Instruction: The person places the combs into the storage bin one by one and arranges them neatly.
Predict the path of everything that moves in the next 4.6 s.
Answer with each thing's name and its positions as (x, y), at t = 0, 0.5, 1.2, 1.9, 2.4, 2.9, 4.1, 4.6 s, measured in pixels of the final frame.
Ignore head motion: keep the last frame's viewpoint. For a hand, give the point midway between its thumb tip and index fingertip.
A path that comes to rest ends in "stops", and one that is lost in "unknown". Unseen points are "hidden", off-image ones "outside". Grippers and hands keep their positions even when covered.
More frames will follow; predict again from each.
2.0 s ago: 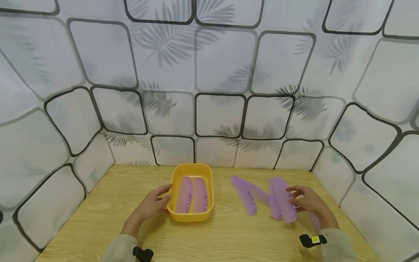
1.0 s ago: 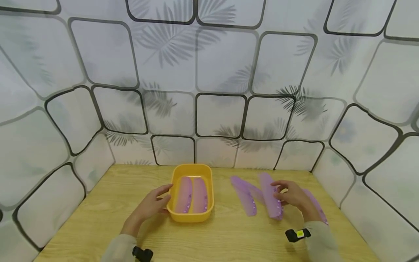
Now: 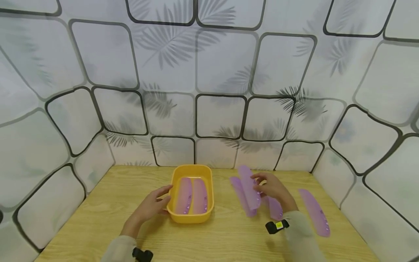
translucent purple comb: (250, 188) (243, 184) (234, 185) (224, 184) (216, 184) (207, 186) (191, 192) (189, 193)
right hand: (252, 184) (246, 181) (236, 180) (227, 180) (218, 180) (210, 181) (193, 188) (191, 189)

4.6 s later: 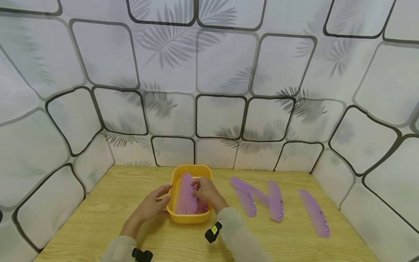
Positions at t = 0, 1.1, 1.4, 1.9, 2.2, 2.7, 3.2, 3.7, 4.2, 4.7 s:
right hand: (191, 190) (189, 193) (189, 193) (194, 188) (200, 187) (214, 186) (230, 188) (243, 189) (251, 191) (259, 191)

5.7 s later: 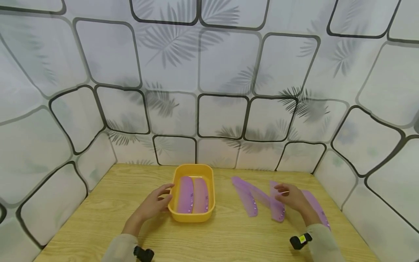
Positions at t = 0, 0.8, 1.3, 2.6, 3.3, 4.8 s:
translucent purple comb: (277, 202) (277, 201) (277, 201) (272, 197) (267, 195) (241, 190)
right hand: (275, 193) (274, 194) (276, 195) (277, 190) (271, 187) (246, 182)

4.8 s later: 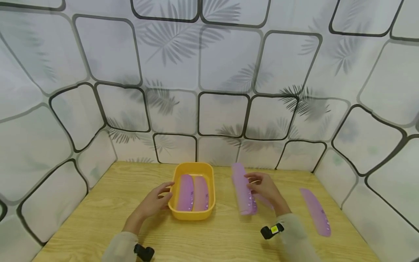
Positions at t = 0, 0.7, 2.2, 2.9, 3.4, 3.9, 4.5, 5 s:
translucent purple comb: (242, 188) (234, 188) (218, 186) (212, 185) (208, 185) (205, 187) (202, 189) (200, 190)
right hand: (246, 181) (238, 180) (222, 178) (216, 176) (212, 178) (208, 179) (204, 181) (202, 183)

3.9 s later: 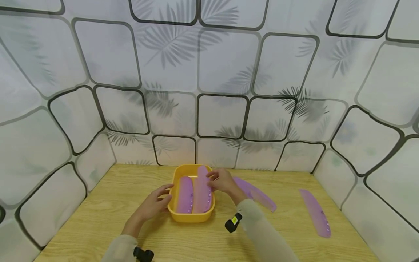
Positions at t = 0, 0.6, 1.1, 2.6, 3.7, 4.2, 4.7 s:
right hand: (207, 181) (203, 183) (201, 185) (203, 183) (218, 183) (229, 184) (241, 186)

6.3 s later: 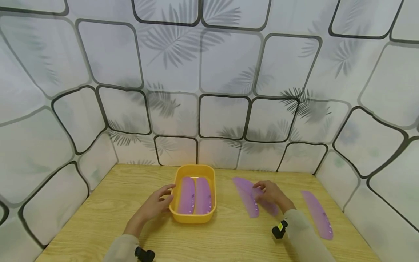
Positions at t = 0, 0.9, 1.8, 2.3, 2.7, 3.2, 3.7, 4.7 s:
translucent purple comb: (257, 196) (257, 199) (256, 198) (253, 195) (250, 194) (247, 195) (244, 194) (238, 194)
right hand: (254, 194) (255, 193) (254, 190) (252, 188) (249, 187) (246, 186) (242, 185) (236, 183)

